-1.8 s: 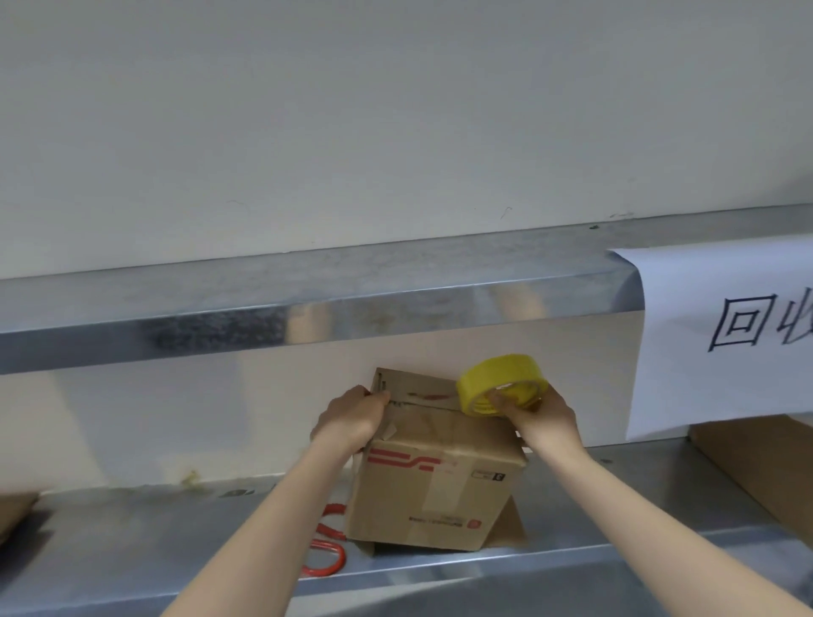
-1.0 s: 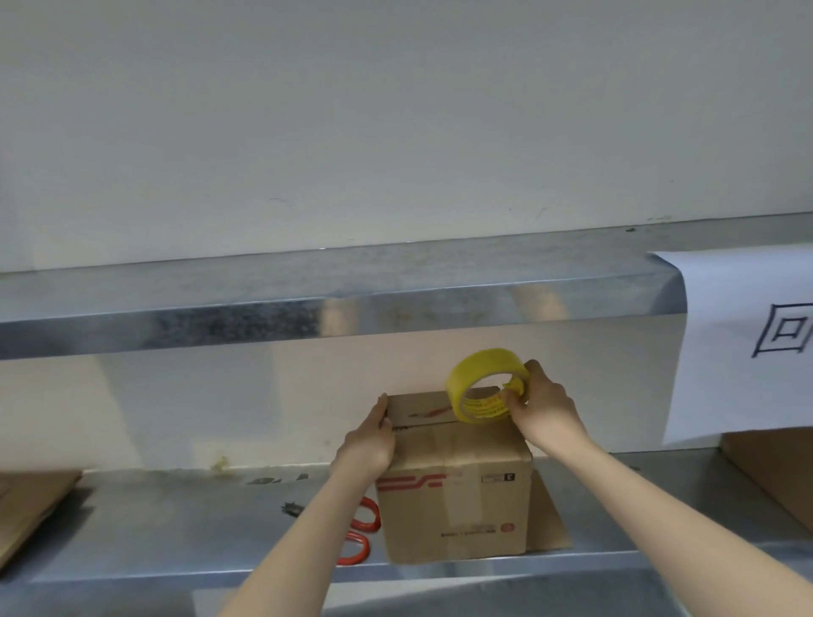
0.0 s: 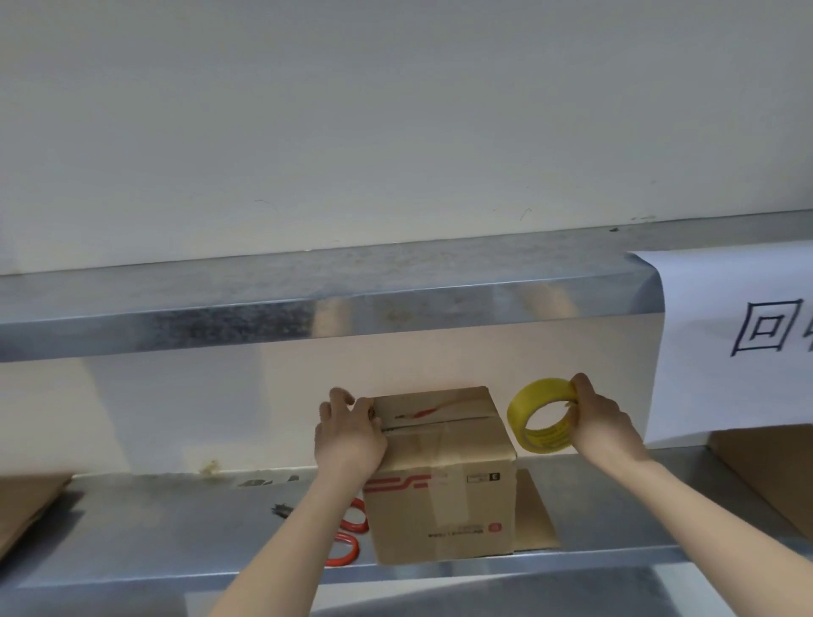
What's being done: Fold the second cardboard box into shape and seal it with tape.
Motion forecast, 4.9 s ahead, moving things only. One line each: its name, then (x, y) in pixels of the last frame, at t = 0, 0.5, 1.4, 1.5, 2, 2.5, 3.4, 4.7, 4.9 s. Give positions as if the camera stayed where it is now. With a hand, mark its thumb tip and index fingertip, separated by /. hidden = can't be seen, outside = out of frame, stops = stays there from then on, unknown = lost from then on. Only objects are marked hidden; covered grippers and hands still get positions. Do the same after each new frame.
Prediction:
yellow tape roll: (545, 415) (546, 420) (538, 437) (538, 439) (548, 445) stops
red-handled scissors: (339, 530) (339, 530) (339, 530) (339, 530) (339, 530) (339, 530) (339, 530) (322, 444) (351, 402)
left hand: (370, 412)/(369, 403) (436, 411)/(386, 416) (404, 407)/(372, 416) (404, 410)/(376, 424) (366, 416)/(377, 422) (343, 428)/(371, 411) (368, 423)/(364, 439) (319, 456)/(331, 437) (355, 416)/(363, 406)
right hand: (577, 406)/(573, 392) (575, 411)/(575, 404) (537, 433)/(519, 391) (529, 427)/(516, 389) (459, 421)/(454, 423) (433, 426)/(425, 428) (471, 412)/(487, 426) (413, 411)/(415, 424) (418, 391)/(416, 415)

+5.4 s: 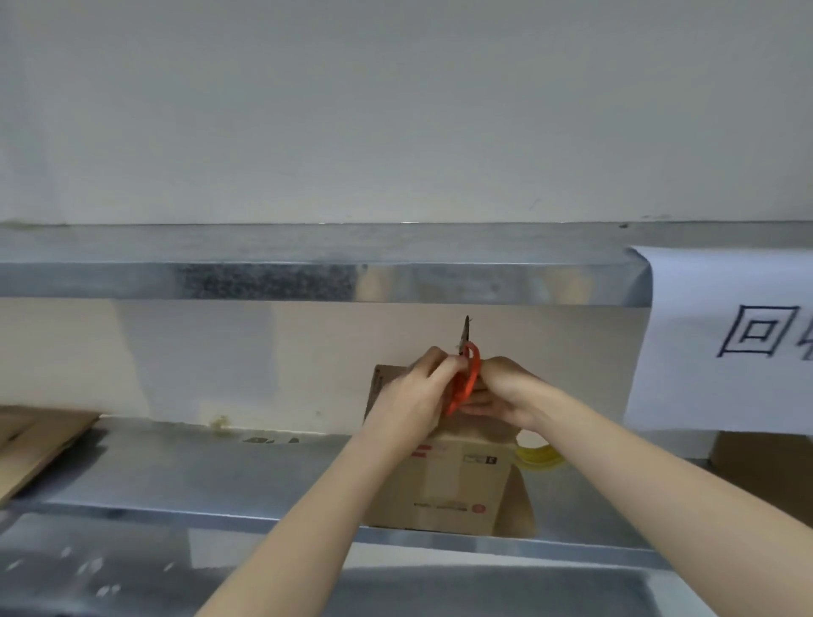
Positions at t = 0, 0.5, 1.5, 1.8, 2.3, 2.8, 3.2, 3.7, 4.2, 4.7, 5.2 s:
small brown cardboard box with red print: (442, 461) (419, 455) (370, 430) stops
yellow tape roll: (540, 449) (540, 449) (529, 450) (516, 447) (541, 488) (527, 485) (530, 481) (534, 480) (539, 476) (530, 479) (517, 485)
red-handled scissors: (464, 370) (540, 369) (521, 386) (530, 382) (537, 387) (540, 400) (524, 407) (503, 426) (510, 401) (500, 401) (487, 394)
left hand: (447, 388)/(465, 366) (470, 414)/(447, 388) (561, 425)/(441, 430) (537, 441)/(514, 469) (519, 448)/(533, 483) (520, 450)/(529, 488) (513, 448)/(534, 494) (519, 446)/(532, 490) (524, 445)/(532, 493) (522, 447)/(521, 497) (508, 455)/(500, 498)
right hand: (461, 359)/(444, 380) (528, 355)/(548, 392) (522, 381)/(551, 396) (526, 380)/(550, 391) (539, 389)/(555, 392) (540, 414)/(572, 389) (526, 424)/(556, 395) (516, 437)/(524, 422) (519, 423)/(526, 387) (503, 422)/(522, 380) (496, 428)/(501, 374)

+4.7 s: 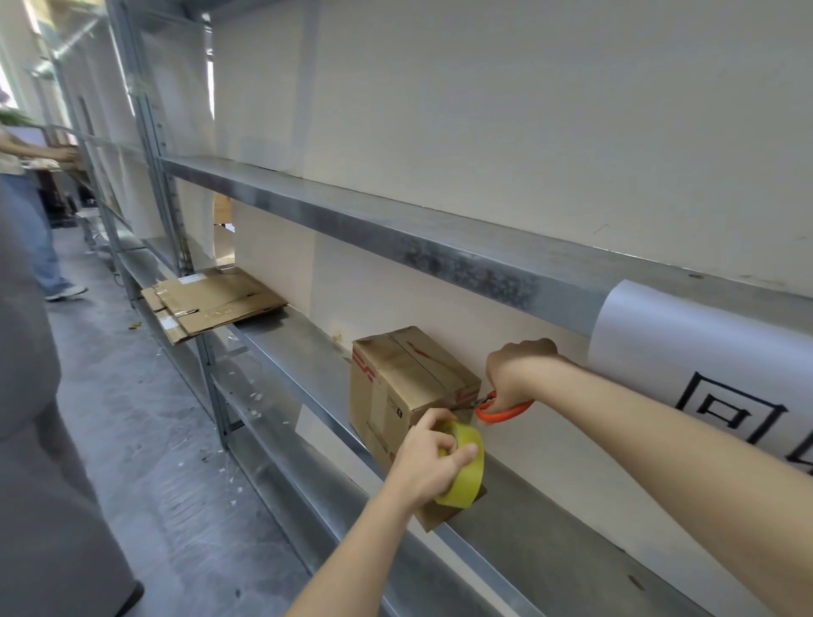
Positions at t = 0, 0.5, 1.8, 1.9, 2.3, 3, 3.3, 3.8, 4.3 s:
small brown cardboard box with red print: (409, 392) (409, 392) (409, 392) (409, 392) (416, 405) (408, 394) (401, 395) (376, 370) (376, 370)
yellow tape roll: (460, 464) (450, 465) (424, 418) (413, 405) (365, 352) (373, 337) (391, 336) (380, 348) (406, 373)
red-handled scissors: (498, 407) (494, 397) (511, 473) (515, 492) (502, 490) stops
left hand: (479, 444)/(451, 478) (465, 444)/(437, 470) (424, 391)/(429, 413) (404, 377)/(418, 388) (355, 323)/(363, 323) (374, 314)/(383, 324) (393, 311)/(393, 339) (406, 343)/(370, 344) (428, 342)/(428, 331)
right hand: (475, 415)/(511, 390) (467, 416)/(503, 379) (513, 458)/(521, 446) (516, 451)/(520, 446) (448, 371)/(444, 370) (429, 369)/(441, 366) (411, 387)/(450, 355) (416, 312)/(416, 324) (443, 304)/(441, 310)

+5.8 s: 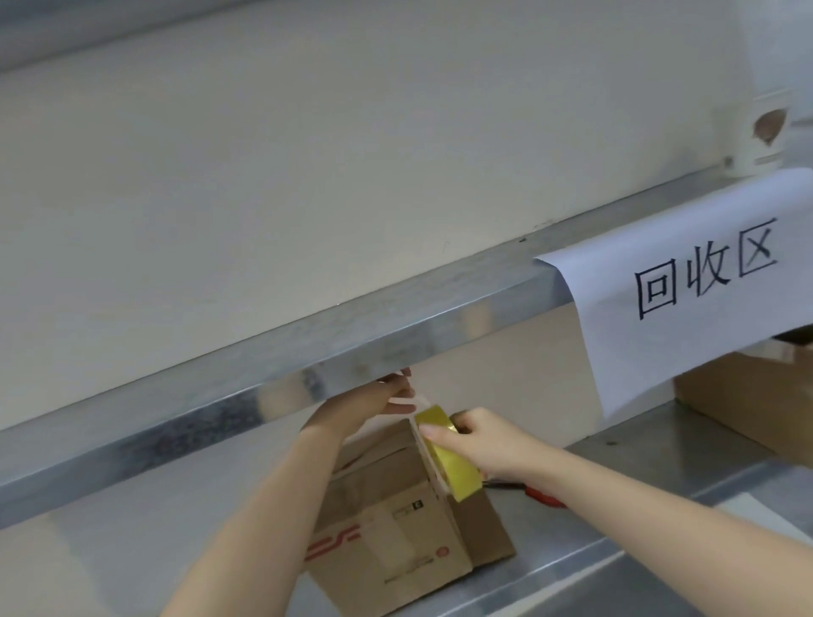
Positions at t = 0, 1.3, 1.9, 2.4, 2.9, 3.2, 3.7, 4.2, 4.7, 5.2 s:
yellow tape roll: (448, 453) (468, 513) (492, 386) (489, 376) (481, 462) (473, 473) (469, 491) (445, 521) (447, 557) (446, 556)
left hand: (403, 379)/(409, 382) (409, 370)/(412, 396) (442, 375)/(483, 418) (468, 401)/(480, 406) (405, 387)/(403, 394) (396, 392)/(401, 393) (397, 389)/(399, 389) (392, 390)/(403, 381) (402, 397)/(402, 390) (400, 399)/(406, 397)
right hand: (416, 423)/(442, 445) (435, 453)/(451, 498) (492, 334)/(497, 367) (493, 334)/(492, 363) (453, 404)/(470, 428) (442, 420)/(461, 442) (454, 438)/(462, 477) (435, 479)/(457, 515) (433, 481)/(448, 530) (430, 480)/(446, 529)

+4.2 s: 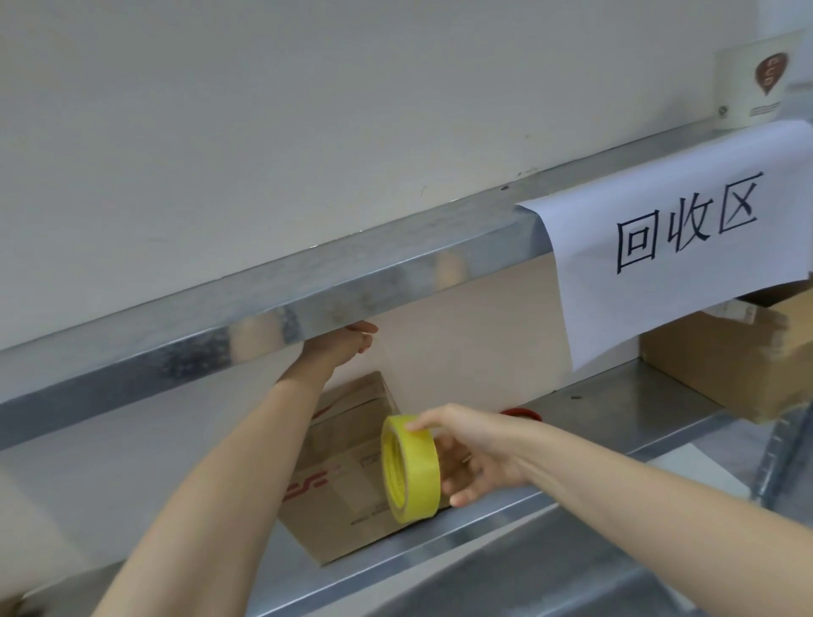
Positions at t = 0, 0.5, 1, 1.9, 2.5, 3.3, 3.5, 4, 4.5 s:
yellow tape roll: (410, 468) (412, 501) (410, 500) (414, 513) (409, 511) (409, 511) (413, 514) (408, 500) (398, 511)
left hand: (363, 343)/(374, 333) (374, 349)/(373, 342) (372, 352)/(378, 350) (379, 371)/(383, 366) (390, 361)/(392, 375) (382, 353)/(387, 369) (388, 380)/(389, 388) (394, 380)/(397, 392) (410, 399)/(397, 425)
right hand: (402, 428)/(422, 462) (401, 430)/(413, 476) (398, 430)/(411, 475) (401, 442)/(418, 487) (395, 447)/(412, 495) (398, 441)/(413, 484) (404, 446)/(416, 492) (398, 439)/(417, 483) (389, 443)/(406, 483)

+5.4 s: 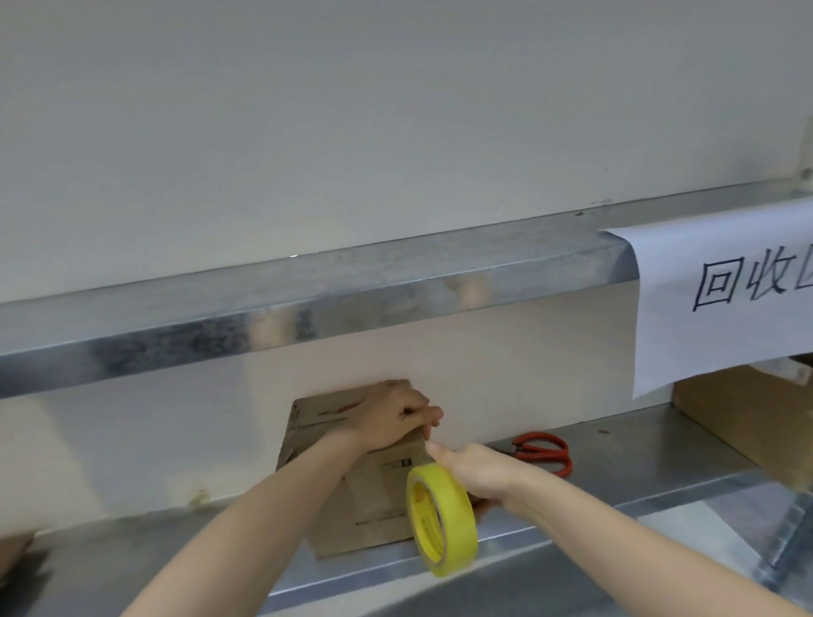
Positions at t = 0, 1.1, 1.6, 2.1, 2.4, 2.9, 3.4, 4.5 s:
yellow tape roll: (441, 518) (446, 546) (406, 552) (411, 555) (406, 546) (414, 552) (419, 558) (355, 576)
red-handled scissors: (539, 454) (539, 454) (536, 459) (513, 456) (529, 466) (518, 465) (475, 451) (522, 480)
left hand: (443, 406)/(433, 431) (440, 483)/(418, 485) (424, 489)/(418, 471) (418, 492)/(416, 474) (411, 480)/(401, 476) (419, 481)/(408, 486) (430, 482)/(418, 492) (360, 495)/(342, 506)
right hand: (422, 437)/(437, 474) (425, 472)/(432, 519) (509, 443)/(528, 457) (521, 461)/(527, 452) (527, 466)/(537, 476) (499, 491)/(525, 489) (446, 476)/(510, 486) (523, 485)/(527, 479)

